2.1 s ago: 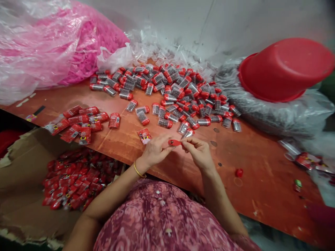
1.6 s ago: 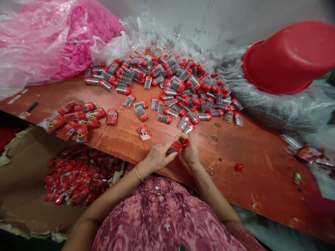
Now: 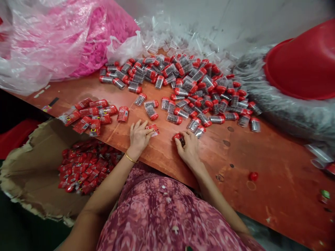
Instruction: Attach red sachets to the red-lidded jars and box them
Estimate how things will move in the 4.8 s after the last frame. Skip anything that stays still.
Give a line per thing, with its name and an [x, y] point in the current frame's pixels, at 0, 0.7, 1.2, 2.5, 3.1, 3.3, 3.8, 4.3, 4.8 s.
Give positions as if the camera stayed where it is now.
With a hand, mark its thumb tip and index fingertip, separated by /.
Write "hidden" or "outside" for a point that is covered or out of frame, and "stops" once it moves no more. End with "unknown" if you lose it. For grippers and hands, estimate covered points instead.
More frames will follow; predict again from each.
red-lidded clear jar: [180, 139] [182, 143] hidden [182, 143] [181, 150] [182, 152] [178, 152] [178, 149] [176, 143]
red printed sachet: [152, 130] [156, 126] [159, 125] [159, 132] [163, 136] [162, 136] [162, 135] [164, 135] [165, 133]
left hand: [153, 132]/[153, 130] [151, 128]/[151, 122] [158, 130]/[156, 131] [162, 131]/[157, 136] [168, 134]/[166, 139] [166, 131]/[163, 137] [166, 134]/[164, 139] [175, 139]/[168, 137] [176, 138]/[173, 139]
right hand: [176, 139]/[178, 134] [159, 127]/[159, 134] [171, 124]/[168, 130] [179, 147]/[182, 139] [180, 156]/[179, 146] [182, 158]/[181, 148] [177, 158]/[176, 147] [176, 155]/[177, 144] [172, 149]/[173, 139]

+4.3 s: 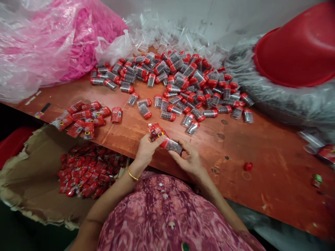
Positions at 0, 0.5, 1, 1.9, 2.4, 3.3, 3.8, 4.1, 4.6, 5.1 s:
red-lidded clear jar: [172, 145] [169, 139] [163, 141] [84, 172] hidden hidden hidden hidden hidden hidden
red printed sachet: [157, 132] [157, 131] [153, 133] [84, 168] hidden hidden hidden hidden hidden hidden
red printed sachet: hidden hidden hidden [154, 130] [155, 128] [170, 136] [173, 136] [173, 132] [168, 127] [172, 132]
red-lidded clear jar: [192, 127] [192, 127] [192, 127] [192, 127] [192, 127] [192, 127] [192, 127] [192, 127] [198, 131] [183, 148]
left hand: [167, 136]/[162, 134] [169, 134]/[166, 136] [166, 133]/[163, 134] [96, 168]/[91, 170] [143, 138]/[141, 137] [172, 135]/[171, 143] [177, 137]/[172, 143] [179, 136]/[173, 139] [171, 127]/[167, 132] [175, 132]/[172, 139]
right hand: [170, 151]/[170, 141] [166, 145]/[166, 136] [160, 146]/[161, 135] [174, 132]/[176, 132] [159, 132]/[159, 133] [172, 137]/[169, 140] [176, 138]/[175, 146] [179, 135]/[177, 144] [195, 133]/[197, 132] [184, 147]/[181, 147]

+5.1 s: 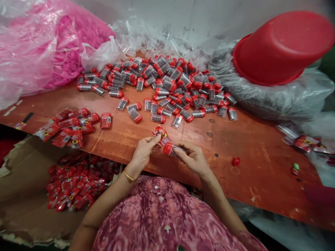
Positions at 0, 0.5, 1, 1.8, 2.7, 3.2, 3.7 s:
red printed sachet: [161, 135] [160, 135] [156, 126] [151, 128] [152, 131] [154, 128] [162, 126]
red-lidded clear jar: [172, 150] [169, 143] [164, 138] [162, 139] [165, 141] [165, 141] [167, 138]
left hand: [163, 135]/[162, 142] [169, 139]/[164, 137] [162, 133]/[158, 133] [153, 132]/[157, 140] [166, 132]/[165, 133] [167, 131]/[168, 132] [164, 132]/[168, 138]
right hand: [173, 149]/[171, 149] [171, 141]/[168, 142] [166, 142]/[165, 142] [167, 143]/[164, 144] [166, 145]/[165, 146] [168, 144]/[165, 144] [169, 143]/[166, 145]

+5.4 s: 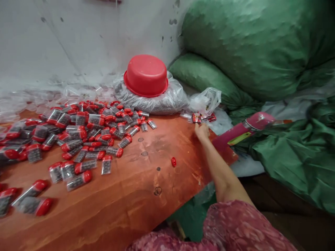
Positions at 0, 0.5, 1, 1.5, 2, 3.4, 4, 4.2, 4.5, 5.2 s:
stack of red sachets: [197, 118] [197, 118] [171, 144] [118, 190] [120, 189] outside outside outside outside outside
right hand: [197, 124]/[199, 125] [194, 120]/[199, 120] [174, 141]/[174, 139] [127, 186]/[126, 182] [129, 181]/[129, 184] [50, 234]/[57, 236] [57, 225]/[59, 228] [60, 222]/[60, 228] [56, 223]/[59, 226] [42, 234]/[61, 239]

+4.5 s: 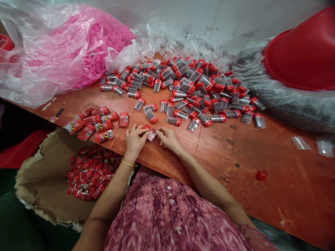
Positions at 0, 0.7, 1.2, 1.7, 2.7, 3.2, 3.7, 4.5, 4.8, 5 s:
red printed sachet: hidden [158, 134] [154, 133] [159, 135] [164, 141] [163, 137] [160, 134] [107, 145] hidden hidden
red-lidded clear jar: [174, 121] [174, 121] [175, 120] [185, 137] [184, 153] [177, 148] [169, 143] [113, 149] hidden hidden
red-lidded clear jar: [194, 125] [194, 125] [194, 125] [194, 125] [194, 125] [194, 125] [194, 125] [192, 126] [186, 131] [184, 133]
left hand: [148, 133]/[149, 130] [157, 135]/[154, 134] [156, 129]/[152, 133] [161, 130]/[157, 136] [170, 139]/[166, 141] [174, 140]/[166, 136] [172, 137]/[168, 134] [132, 144]/[130, 144] [106, 153]/[106, 146] [153, 134]/[148, 127]
right hand: [156, 131]/[155, 133] [164, 129]/[166, 140] [165, 122]/[163, 126] [180, 143]/[186, 132] [188, 156]/[184, 157] [179, 151]/[177, 153] [170, 146]/[169, 150] [180, 127]/[186, 126] [186, 133]/[187, 124] [183, 135]/[186, 126]

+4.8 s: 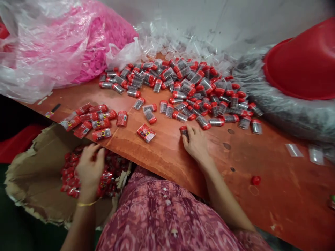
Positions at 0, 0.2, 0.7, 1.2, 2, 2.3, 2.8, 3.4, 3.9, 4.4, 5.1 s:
red-lidded clear jar: [185, 132] [182, 134] [185, 135] [185, 135] [189, 147] [181, 154] [176, 145] [168, 139] [130, 150] hidden hidden
red printed sachet: hidden hidden hidden [164, 139] [162, 137] [163, 140] [163, 136] [158, 128] [127, 143] hidden hidden
red-lidded clear jar: [203, 122] [203, 122] [203, 122] [203, 122] [203, 122] [203, 122] [203, 122] [203, 122] [203, 122] [181, 138] [184, 139]
left hand: [103, 151]/[102, 145] [151, 135]/[147, 127] [150, 129]/[150, 124] [166, 139]/[164, 142] [162, 131]/[159, 135] [166, 137]/[163, 139] [172, 139]/[167, 139] [168, 134]/[165, 136] [137, 152]/[136, 152] unknown
right hand: [184, 135]/[186, 126] [181, 137]/[185, 127] [167, 136]/[165, 132] [170, 134]/[169, 144] [189, 148]/[185, 150] [185, 156]/[181, 157] [174, 147]/[171, 148] [168, 143]/[168, 144] [164, 140]/[170, 129] [190, 141]/[178, 135] [160, 136]/[156, 136]

